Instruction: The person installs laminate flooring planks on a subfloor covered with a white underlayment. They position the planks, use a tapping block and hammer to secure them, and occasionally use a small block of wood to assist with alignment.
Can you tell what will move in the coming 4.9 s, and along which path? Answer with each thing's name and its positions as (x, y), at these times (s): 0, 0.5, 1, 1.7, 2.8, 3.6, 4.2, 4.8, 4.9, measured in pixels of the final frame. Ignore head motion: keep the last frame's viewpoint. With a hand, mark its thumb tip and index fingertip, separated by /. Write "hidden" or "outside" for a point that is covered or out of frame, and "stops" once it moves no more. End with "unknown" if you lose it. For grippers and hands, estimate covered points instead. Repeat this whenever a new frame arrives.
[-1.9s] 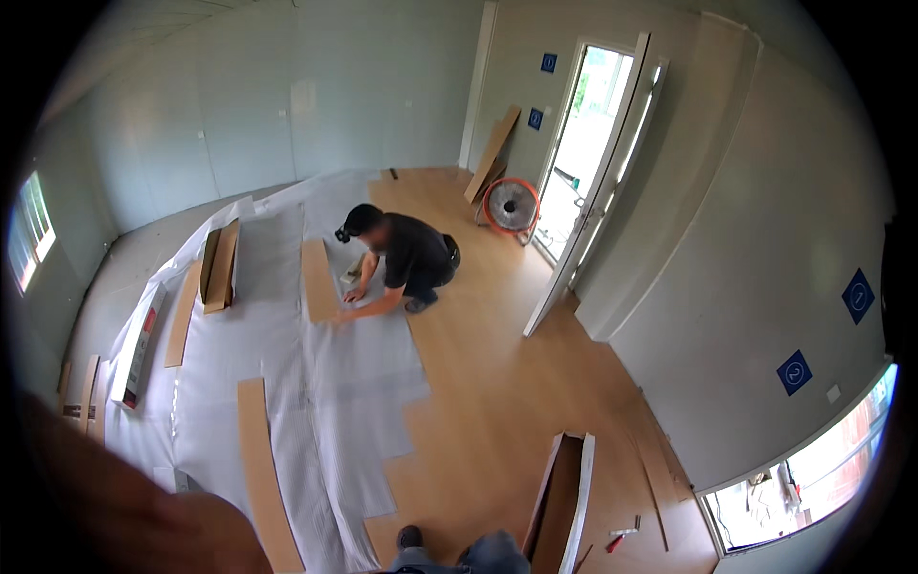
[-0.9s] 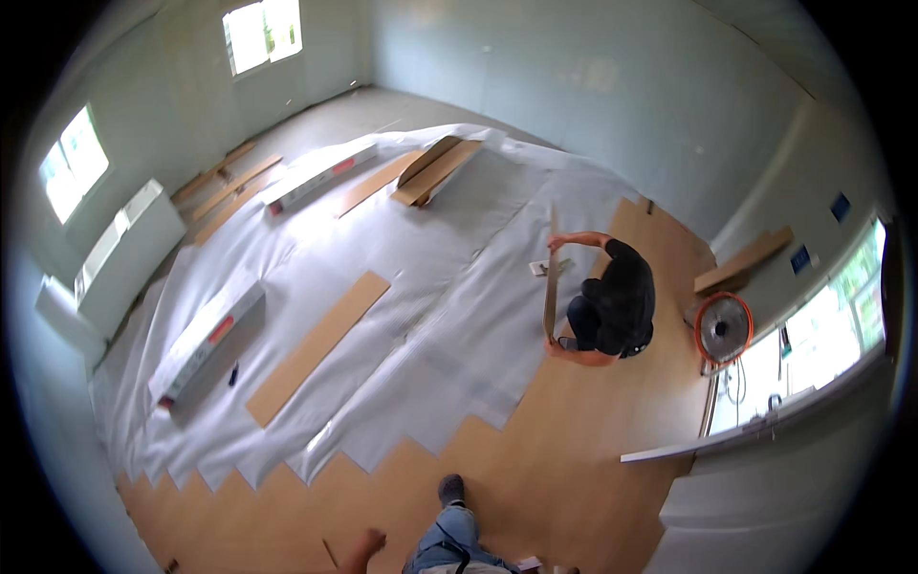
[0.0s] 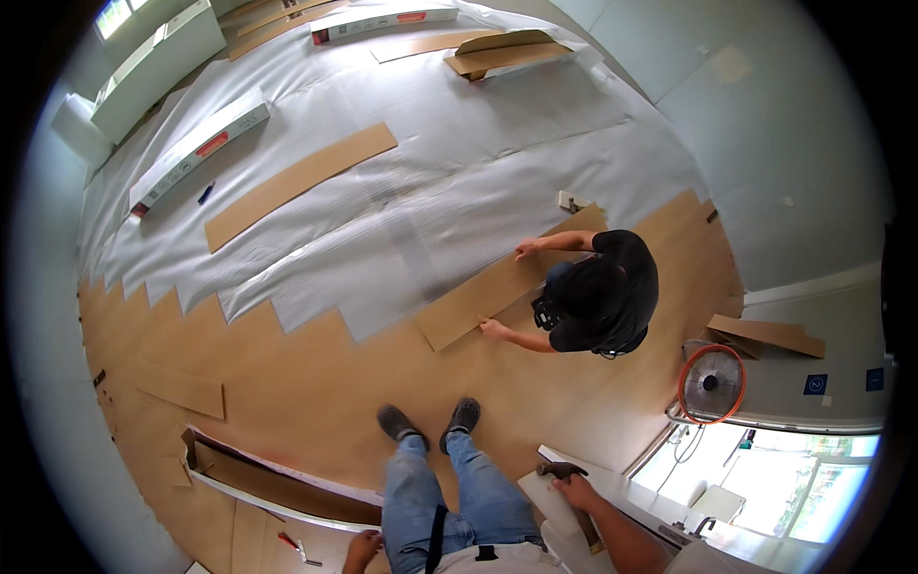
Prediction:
claw hammer with yellow-taped handle end: (572, 491) (545, 443) (520, 388) (521, 380) (524, 372) (534, 385) (535, 379) (531, 358) (531, 358)
white tapping block: (549, 502) (523, 453) (509, 400) (507, 389) (511, 377) (531, 381) (535, 372) (528, 361) (528, 361)
left hand: (372, 533)/(374, 533) (336, 482)/(333, 480) (373, 424)/(369, 418) (414, 392)/(412, 376) (375, 397)/(367, 388) (372, 401)/(368, 389) (379, 345)/(377, 335) (434, 300)/(420, 307) (439, 300)/(424, 308)
right hand: (552, 483)/(563, 485) (528, 435)/(541, 437) (515, 389)/(523, 390) (517, 380)/(523, 381) (520, 371)/(530, 372) (518, 387)/(535, 386) (522, 386)/(538, 389) (502, 308)/(506, 309) (500, 295)/(503, 295)

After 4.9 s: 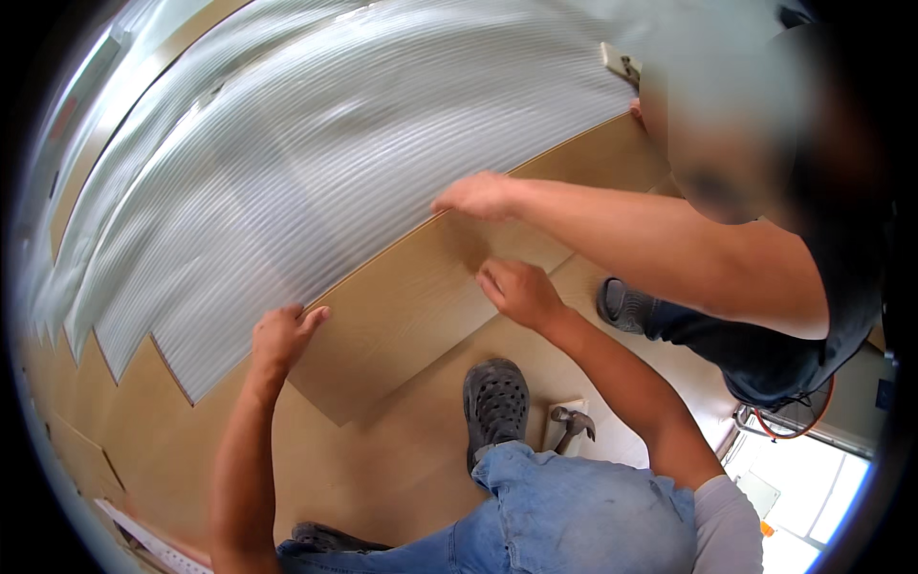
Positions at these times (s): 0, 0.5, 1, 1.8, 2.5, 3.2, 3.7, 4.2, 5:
claw hammer with yellow-taped handle end: (568, 433) (568, 433) (568, 433) (568, 433) (568, 433) (568, 433) (568, 433) (561, 424) (564, 402)
white tapping block: (564, 425) (564, 425) (564, 425) (564, 425) (564, 425) (564, 425) (564, 425) (549, 426) (556, 402)
light oak laminate plank: (473, 253) (461, 267) (466, 275) (451, 278) (448, 282) (443, 285) (463, 269) (507, 235) (472, 248)
left hand: (324, 312)/(294, 333) (309, 305)/(293, 330) (307, 305)/(307, 332) (299, 306)/(301, 334) (307, 294)/(308, 326) (302, 300)/(304, 330) (300, 303)/(301, 328) (293, 313)/(296, 332) (306, 303)/(301, 322)
right hand: (481, 281)/(489, 280) (482, 238)/(484, 236) (417, 212)/(452, 222) (412, 211)/(443, 226) (420, 200)/(451, 214) (420, 201)/(451, 217) (411, 210)/(438, 222) (554, 413)/(568, 401) (545, 416)/(571, 400)

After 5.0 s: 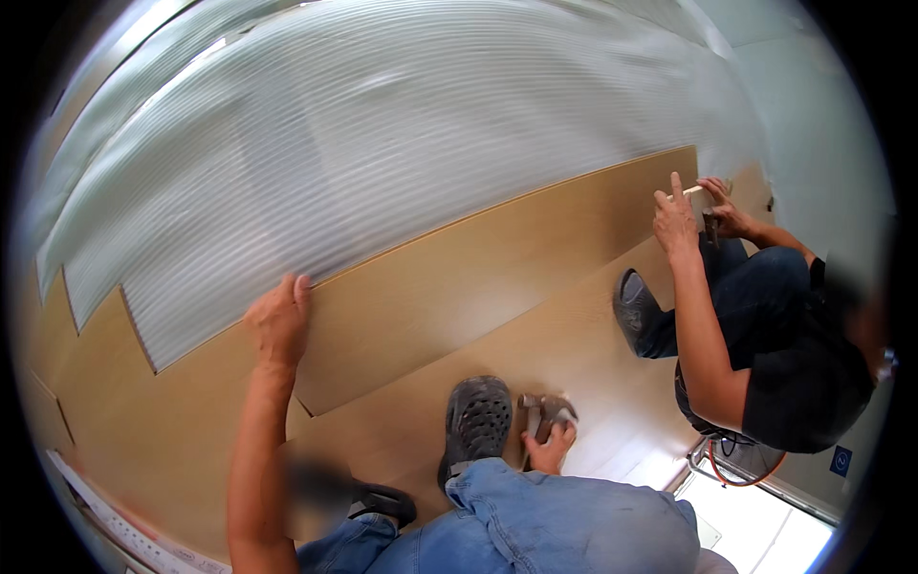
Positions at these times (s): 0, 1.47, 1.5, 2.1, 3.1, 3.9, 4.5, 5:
claw hammer with yellow-taped handle end: (545, 426) (364, 251) (364, 251) (388, 63) (384, 119) (381, 130) (388, 135) (387, 170)
white tapping block: (535, 423) (355, 235) (356, 235) (373, 232) stops
light oak laminate plank: (509, 265) (475, 295) stops
left hand: (305, 281)/(294, 300) (320, 248)/(329, 235) (322, 249)/(328, 236) (343, 262)/(318, 229) (339, 256)/(320, 232) (347, 264)/(313, 243) stops
right hand: (521, 435)/(550, 424) (387, 257)/(374, 232) (387, 254)/(372, 230) (429, 72)/(426, 62) (405, 106)/(397, 106) (397, 118)/(387, 123) (420, 127)/(409, 124) (396, 187)/(405, 168)

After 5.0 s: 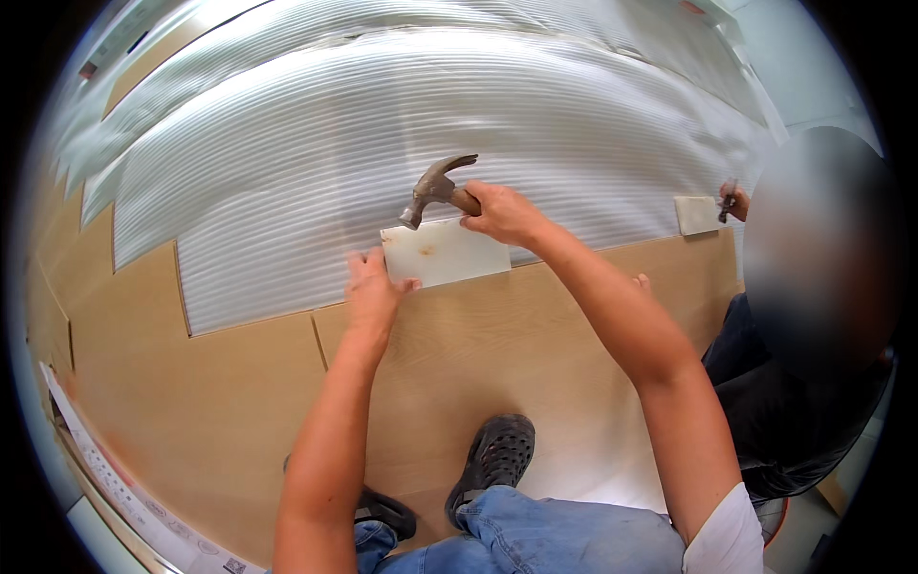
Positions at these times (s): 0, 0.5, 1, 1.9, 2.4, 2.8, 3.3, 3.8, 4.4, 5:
claw hammer with yellow-taped handle end: (468, 202) (472, 207) (561, 304) (561, 432) (564, 429) (566, 430) (567, 433) (565, 430) stops
white tapping block: (446, 253) (448, 253) (501, 323) (539, 414) (549, 422) (554, 422) (554, 427) (552, 425) stops
left hand: (414, 282)/(385, 256) (410, 332)/(380, 294) (391, 343)/(359, 302) (352, 307)/(324, 277) (358, 318)/(326, 286) (378, 322)/(348, 286) (378, 320)/(347, 287) (376, 319)/(345, 287) (364, 318)/(345, 286) (310, 324)/(284, 307)
right hand: (467, 222)/(476, 207) (469, 226)/(482, 213) (544, 314)/(551, 309) (543, 426)/(561, 422) (551, 426)/(569, 421) (557, 427)/(577, 419) (556, 426)/(578, 418) (556, 425)/(574, 417) (552, 424)/(570, 418) (551, 425)/(565, 421)

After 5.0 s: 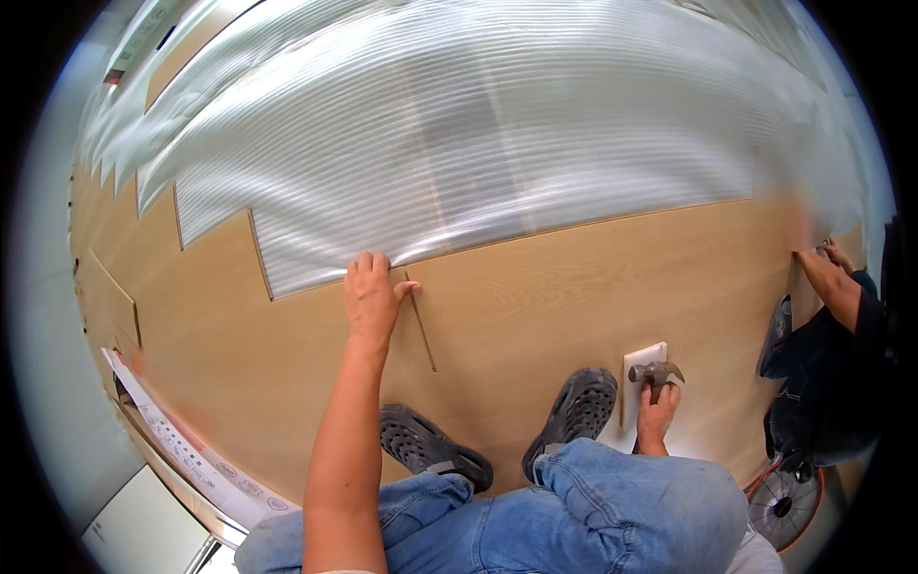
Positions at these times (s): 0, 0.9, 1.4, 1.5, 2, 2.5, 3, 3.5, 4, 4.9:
claw hammer with yellow-taped handle end: (654, 392) (654, 388) (651, 389) (651, 390) (638, 393) (635, 394) (647, 393) stops
left hand: (415, 284)/(386, 267) (414, 283)/(382, 267) (408, 286)/(376, 269) (409, 282)/(378, 265) (391, 288)/(365, 271) (395, 289)/(370, 270) (408, 279)/(382, 261) (408, 286)/(380, 271) stops
right hand: (647, 387)/(659, 384) (645, 386)/(656, 386) (643, 385)/(655, 383) (643, 385)/(655, 382) (627, 387)/(643, 387) (625, 390)/(640, 389) (641, 391)/(656, 383) stops

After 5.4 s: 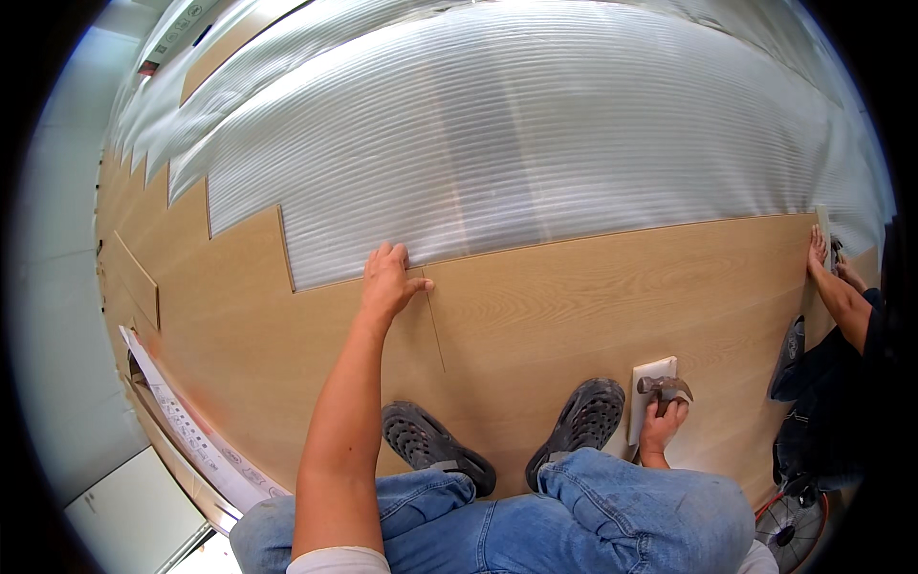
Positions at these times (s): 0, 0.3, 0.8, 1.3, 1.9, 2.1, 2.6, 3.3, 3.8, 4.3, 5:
claw hammer with yellow-taped handle end: (661, 406) (661, 407) (662, 407) (661, 407) (662, 406) (662, 406) (662, 405) (654, 407) (648, 392) hidden hidden
white tapping block: (650, 399) (649, 399) (649, 399) (650, 398) (650, 398) (650, 398) (649, 398) (642, 394) (646, 369) hidden hidden
long open cardboard flooring box: (175, 426) (175, 426) (175, 426) (175, 426) (175, 426) (175, 426) (175, 426) (175, 426) (175, 426) (177, 503) (181, 496)
left hand: (430, 285)/(404, 269) (428, 285)/(403, 267) (429, 286)/(404, 267) (429, 286)/(404, 267) (428, 285)/(404, 268) (429, 285)/(404, 268) (435, 301)/(405, 263) (463, 341)/(440, 294) (289, 408)/(278, 396) (307, 518)/(284, 531) (333, 483)/(336, 485)
right hand: (654, 402)/(670, 395) (654, 402)/(670, 395) (654, 401)/(669, 395) (655, 400)/(671, 394) (655, 401)/(671, 394) (655, 401)/(670, 395) (655, 401)/(670, 396) (642, 404)/(661, 400) (622, 404)/(655, 385) (667, 353)/(680, 339) (673, 266)/(679, 258)

